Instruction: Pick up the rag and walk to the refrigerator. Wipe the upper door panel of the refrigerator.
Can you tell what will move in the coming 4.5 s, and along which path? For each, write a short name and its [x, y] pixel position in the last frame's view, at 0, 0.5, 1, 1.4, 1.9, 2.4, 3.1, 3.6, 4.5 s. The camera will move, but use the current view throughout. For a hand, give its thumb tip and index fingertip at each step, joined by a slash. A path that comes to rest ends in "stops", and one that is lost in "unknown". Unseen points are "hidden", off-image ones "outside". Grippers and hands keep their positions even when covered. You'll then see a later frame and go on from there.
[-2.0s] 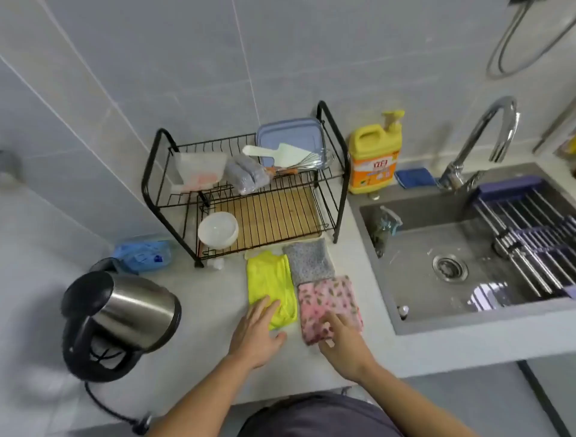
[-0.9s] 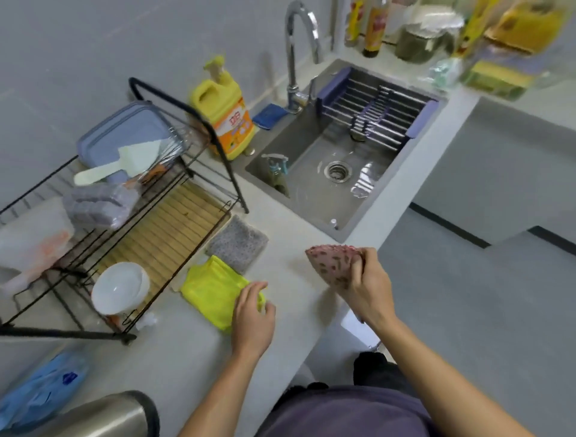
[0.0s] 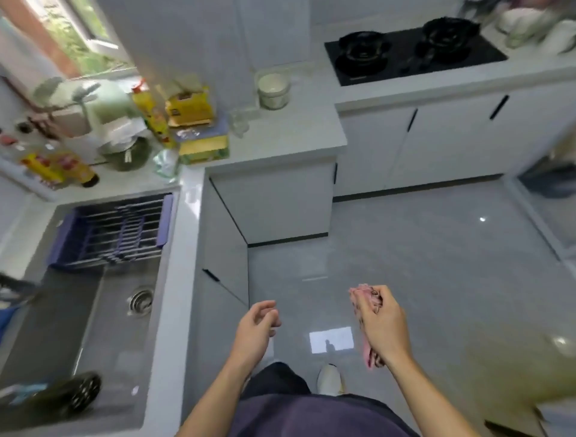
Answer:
pink patterned rag: [367, 315] [413, 262] [438, 220] [505, 193] outside outside outside outside outside
left hand: [273, 316]/[277, 309] [332, 224]/[336, 223] [380, 172]/[386, 174] [439, 158]/[444, 161] [522, 140]/[526, 144] outside outside outside outside
right hand: [358, 292]/[361, 298] [411, 242]/[413, 251] [444, 207]/[447, 209] [511, 183]/[516, 184] outside outside outside outside outside

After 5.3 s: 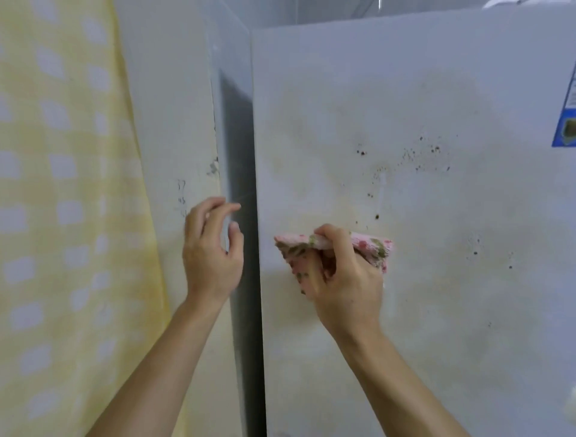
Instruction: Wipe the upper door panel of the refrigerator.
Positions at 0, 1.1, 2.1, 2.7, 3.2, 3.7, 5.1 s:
pink patterned rag: [333, 255] [306, 166] [294, 99] [303, 146] [328, 146] [370, 86] [459, 90]
left hand: [228, 223]/[232, 207] [224, 154]/[210, 123] [218, 157]/[208, 118] [222, 135]/[205, 90] [240, 141]/[228, 102] [285, 140]/[274, 104] [302, 145]/[298, 104]
right hand: [310, 249]/[319, 233] [264, 171]/[271, 129] [254, 101]/[268, 56] [259, 149]/[281, 108] [300, 147]/[316, 109] [337, 85]/[358, 41] [406, 94]/[453, 36]

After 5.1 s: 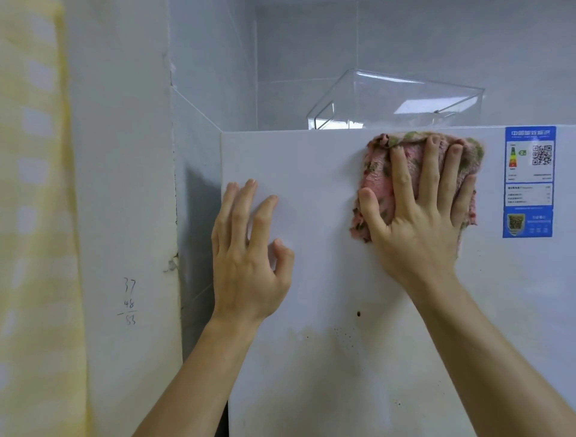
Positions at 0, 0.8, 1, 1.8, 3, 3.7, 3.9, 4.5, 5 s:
pink patterned rag: [419, 189] [398, 189] [333, 176] [271, 245] [445, 185] [490, 189] [497, 251] [551, 172] [553, 265]
left hand: [273, 236]/[268, 197] [277, 242]/[258, 201] [234, 242]/[218, 205] [209, 244]/[208, 215] [300, 230]/[297, 192] [360, 234]/[333, 192] [364, 233]/[341, 191] [378, 234]/[359, 192] [374, 238]/[359, 193]
right hand: [371, 191]/[405, 145] [358, 185]/[381, 143] [296, 178]/[310, 134] [253, 269]/[233, 237] [406, 189]/[437, 146] [448, 194]/[479, 151] [457, 255]/[484, 212] [511, 176]/[539, 135] [524, 266]/[557, 229]

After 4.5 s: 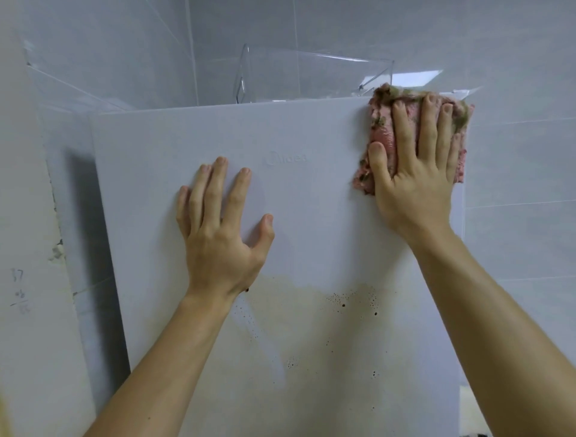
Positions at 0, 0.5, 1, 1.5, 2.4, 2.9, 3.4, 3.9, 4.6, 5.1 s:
pink patterned rag: [416, 140] [425, 228] [433, 214] [430, 212] [244, 194] [217, 283] [166, 258] [153, 348] [150, 381] [194, 312]
left hand: [261, 209]/[237, 169] [255, 213]/[237, 169] [245, 223]/[222, 180] [233, 234]/[216, 189] [147, 250]/[134, 209] [132, 272]/[122, 230] [90, 272]/[86, 232] [86, 288]/[54, 250] [65, 289]/[61, 250] [141, 289]/[132, 249]
right hand: [382, 146]/[406, 104] [400, 231]/[430, 195] [424, 218]/[451, 185] [410, 210]/[435, 178] [221, 207]/[224, 166] [198, 301]/[187, 264] [154, 262]/[163, 221] [164, 340]/[149, 326] [164, 377]/[143, 372] [215, 313]/[200, 300]

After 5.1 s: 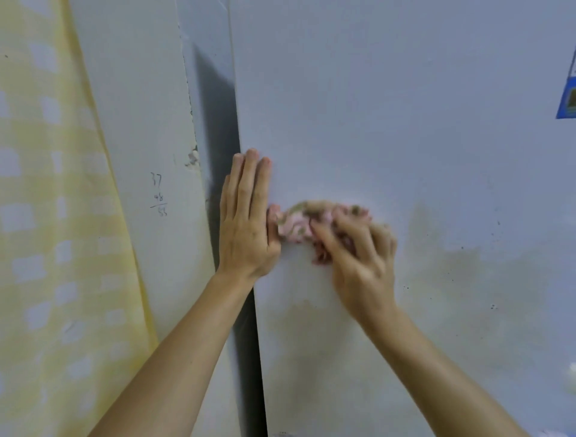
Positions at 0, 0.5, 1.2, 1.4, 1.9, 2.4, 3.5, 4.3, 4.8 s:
pink patterned rag: [320, 227] [387, 140] [409, 174] [405, 181] [447, 177] [450, 257] [545, 144] outside [543, 302]
left hand: [268, 200]/[259, 160] [290, 188]/[286, 147] [323, 208]/[322, 169] [324, 207]/[322, 168] [325, 208]/[329, 170] [362, 205]/[371, 166] [395, 211]/[385, 166] stops
right hand: [340, 230]/[325, 216] [412, 134]/[389, 124] [442, 172]/[414, 163] [432, 189]/[409, 173] [476, 173]/[452, 163] [475, 261]/[452, 245] [566, 157]/[558, 128] outside [562, 314]/[561, 289]

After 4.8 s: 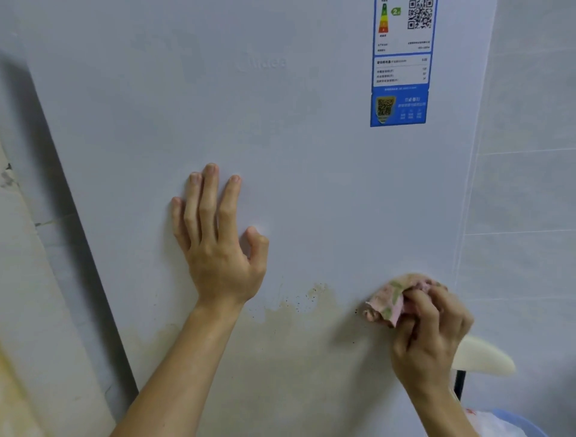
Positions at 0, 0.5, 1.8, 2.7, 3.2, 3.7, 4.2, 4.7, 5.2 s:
pink patterned rag: [400, 301] [388, 229] [278, 203] [213, 320] [184, 230] [132, 258] [138, 373] [133, 348] [123, 307]
left hand: [243, 222]/[226, 178] [245, 224]/[226, 180] [178, 255]/[161, 213] [139, 263]/[133, 222] [112, 273]/[103, 228] [90, 274]/[89, 228] [103, 279]/[95, 240] [97, 285]/[65, 244] [69, 287]/[59, 250]
right hand: [416, 311]/[412, 288] [409, 246]/[396, 224] [311, 204]/[299, 189] [241, 310]/[231, 299] [213, 234]/[200, 219] [167, 248]/[151, 237] [155, 362]/[149, 358] [163, 342]/[145, 331] [153, 304]/[135, 290]

